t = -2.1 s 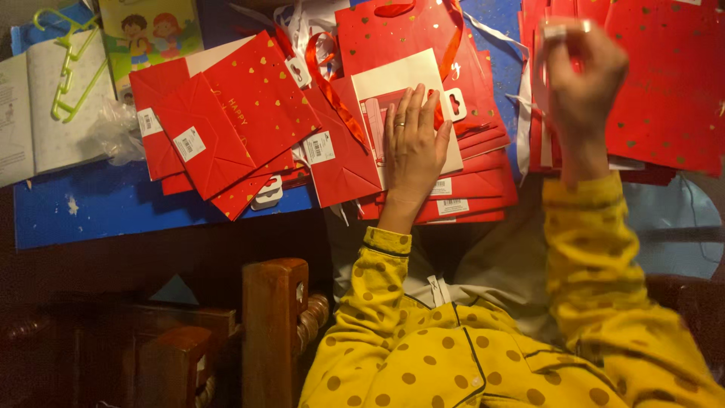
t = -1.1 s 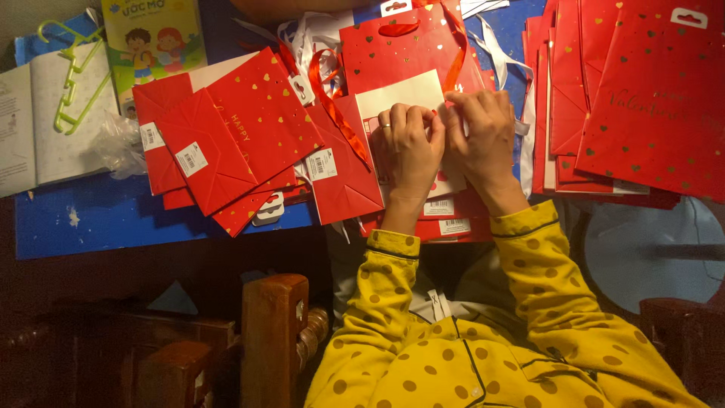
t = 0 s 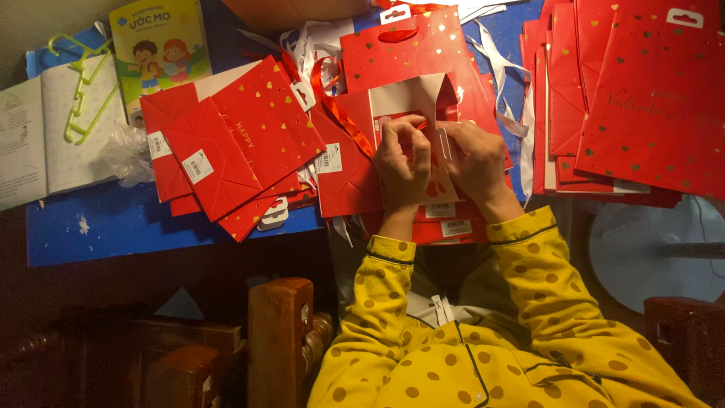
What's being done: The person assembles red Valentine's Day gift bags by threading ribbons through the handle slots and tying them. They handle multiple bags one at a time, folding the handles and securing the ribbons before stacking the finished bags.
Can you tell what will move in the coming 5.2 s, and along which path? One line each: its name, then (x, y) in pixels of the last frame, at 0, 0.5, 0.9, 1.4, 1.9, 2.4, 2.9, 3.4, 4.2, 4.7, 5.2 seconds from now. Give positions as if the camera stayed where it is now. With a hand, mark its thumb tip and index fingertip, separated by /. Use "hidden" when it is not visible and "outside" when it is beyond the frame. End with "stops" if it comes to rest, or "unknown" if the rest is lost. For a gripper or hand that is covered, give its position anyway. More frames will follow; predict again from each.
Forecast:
red satin ribbon: (417, 122) (424, 132) (428, 137) (429, 137) (427, 120) (420, 128) (433, 139) (433, 134) (426, 129) (418, 134) (429, 128)
left hand: (419, 129)/(415, 128) (435, 123)/(429, 109) (416, 123)/(413, 122) (431, 125)/(425, 123) (437, 125)/(424, 109) (419, 123)/(405, 114) (434, 126)/(430, 115) (424, 126)/(422, 124) (441, 122)/(430, 114) (428, 121)/(422, 122) (441, 130)/(431, 108)

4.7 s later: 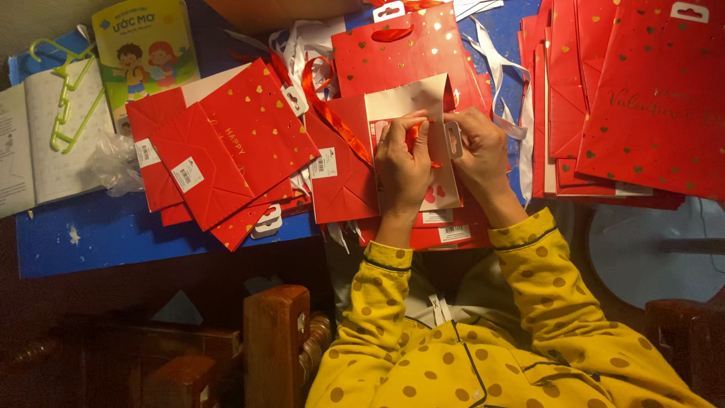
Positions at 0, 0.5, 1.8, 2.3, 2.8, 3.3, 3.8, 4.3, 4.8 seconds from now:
red satin ribbon: (415, 134) (425, 127) (378, 114) (380, 114) (381, 112) (379, 113) (379, 120) (381, 123) (388, 133)
left hand: (424, 121)/(418, 122) (438, 129)/(428, 107) (442, 162)/(435, 153) (434, 158)/(426, 158) (433, 162)/(426, 161) (437, 164)/(429, 163) (438, 163)/(430, 164) (436, 162)/(429, 161) (443, 161)/(434, 153)
right hand: (442, 133)/(440, 116) (445, 124)/(445, 113) (448, 123)/(446, 112) (449, 170)/(442, 141) (446, 163)/(445, 151) (460, 154)/(451, 140) (454, 150)/(452, 141) (451, 164)/(447, 145) (456, 155)/(455, 130)

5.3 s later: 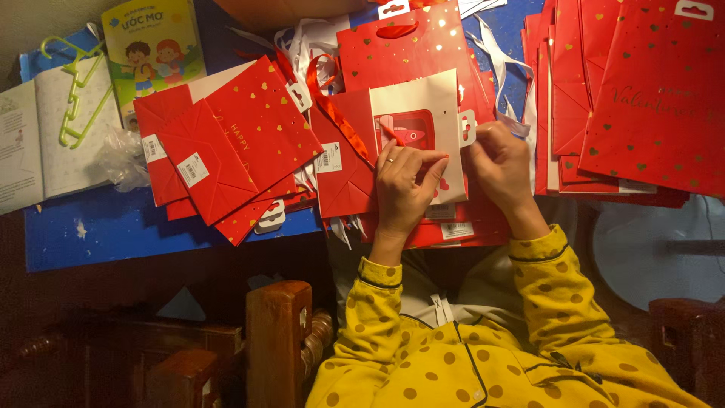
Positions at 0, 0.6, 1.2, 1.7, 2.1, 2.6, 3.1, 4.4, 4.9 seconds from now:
red satin ribbon: (390, 135) hidden hidden (482, 133) (486, 144) (476, 146) (482, 146) (467, 160) (469, 164)
right hand: (465, 144)/(461, 136) (466, 146)/(460, 139) (456, 162)/(450, 143) (466, 155)/(463, 128) (462, 155)/(460, 139) (462, 159)/(455, 138) (467, 145)/(463, 137) (463, 165)/(452, 145) (463, 166)/(455, 147)

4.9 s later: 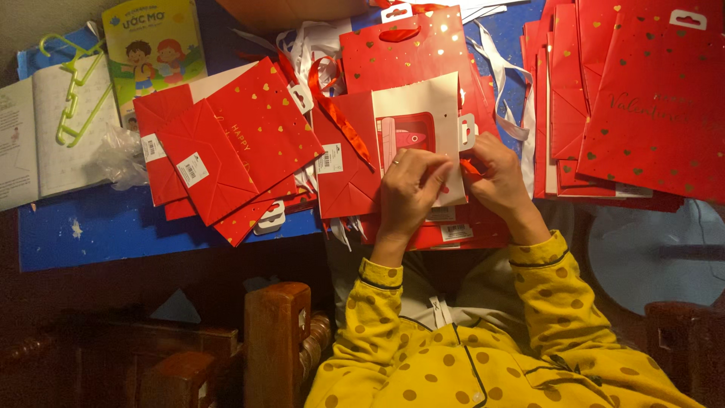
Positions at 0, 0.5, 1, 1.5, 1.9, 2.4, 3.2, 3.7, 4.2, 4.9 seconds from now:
cream gift bag with pink camera print: (390, 146) (390, 145) (390, 146) (392, 149) (391, 148) (397, 153) (405, 160) (398, 163) (426, 108) (224, 145)
red satin ribbon: (469, 167) (469, 162) (469, 165) (516, 139) (508, 111) stops
red gift bag with gold hearts: (410, 58) (410, 58) (410, 58) (410, 58) (410, 58) (410, 58) (410, 58) (410, 58) (410, 58) (421, 86)
left hand: (451, 166)/(444, 159) (445, 162)/(441, 157) (449, 161)/(441, 157) (474, 198)/(458, 147) (463, 184)/(457, 160) (466, 185)/(463, 171) (472, 172)/(459, 137) (451, 172)/(446, 144) (480, 208)/(458, 182) (392, 146)/(374, 119)
right hand: (461, 170)/(454, 150) (464, 170)/(453, 146) (469, 171)/(455, 152) (516, 100)/(535, 65) (492, 139)/(486, 111) (477, 173)/(462, 135) (491, 151)/(488, 124) (476, 166)/(482, 129) (500, 159)/(496, 124) (421, 135)/(430, 92)

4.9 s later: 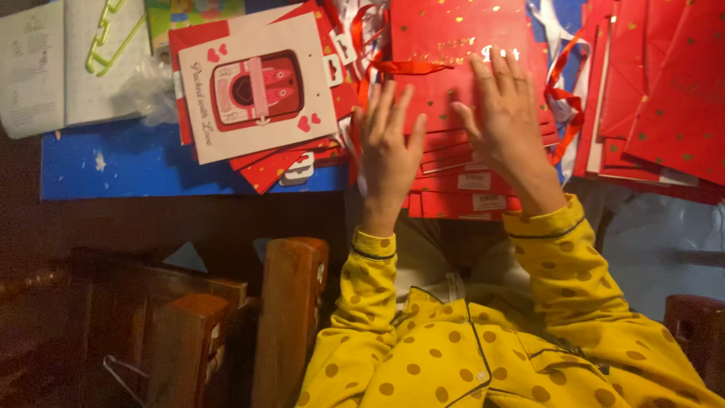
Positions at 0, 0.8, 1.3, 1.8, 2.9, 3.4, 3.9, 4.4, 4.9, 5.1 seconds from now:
red gift bag with gold hearts: (461, 57) (430, 146) (442, 143) (425, 145) stops
red satin ribbon: hidden (486, 104) (504, 101) hidden hidden (482, 138) (479, 137) (470, 124) (469, 113) (476, 133)
left hand: (422, 118)/(408, 87) (462, 144)/(463, 110) (493, 165)/(493, 118) (458, 150)/(470, 122) (477, 112)/(466, 115) (476, 111)/(465, 116) (489, 117)/(472, 113) (480, 118)/(470, 119) (456, 113)/(451, 116) (466, 110)/(456, 108)
right hand: (454, 109)/(471, 64) (499, 130)/(516, 90) (501, 116)/(521, 74) (496, 111)/(493, 84) (486, 104)/(481, 100) (499, 109)/(498, 95) (494, 103)/(492, 86) (487, 110)/(485, 103) stops

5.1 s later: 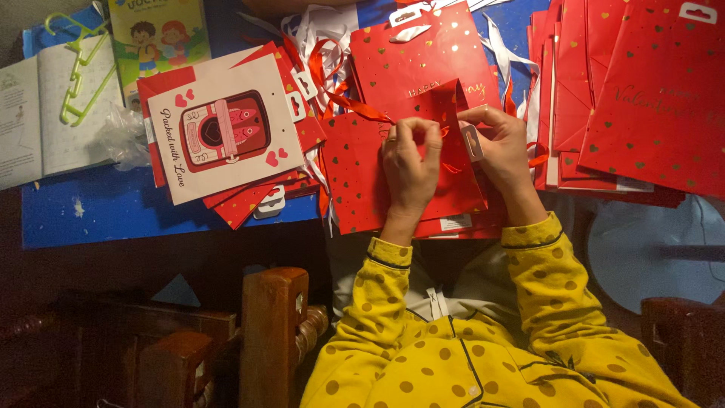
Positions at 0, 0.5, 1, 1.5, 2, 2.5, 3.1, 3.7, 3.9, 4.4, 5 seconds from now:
red satin ribbon: (444, 150) (440, 145) (434, 145) (429, 145) (439, 149) (436, 142) (431, 136) (411, 136) (419, 131) (428, 145) (418, 159)
left hand: (434, 127)/(425, 125) (432, 126)/(426, 129) (448, 129)/(441, 123) (438, 126)/(426, 117) (430, 123)/(420, 123) (446, 130)/(435, 122) (444, 128)/(437, 122) (432, 122)/(429, 118) (441, 127)/(433, 121) (446, 129)/(435, 119) (435, 127)/(431, 125)

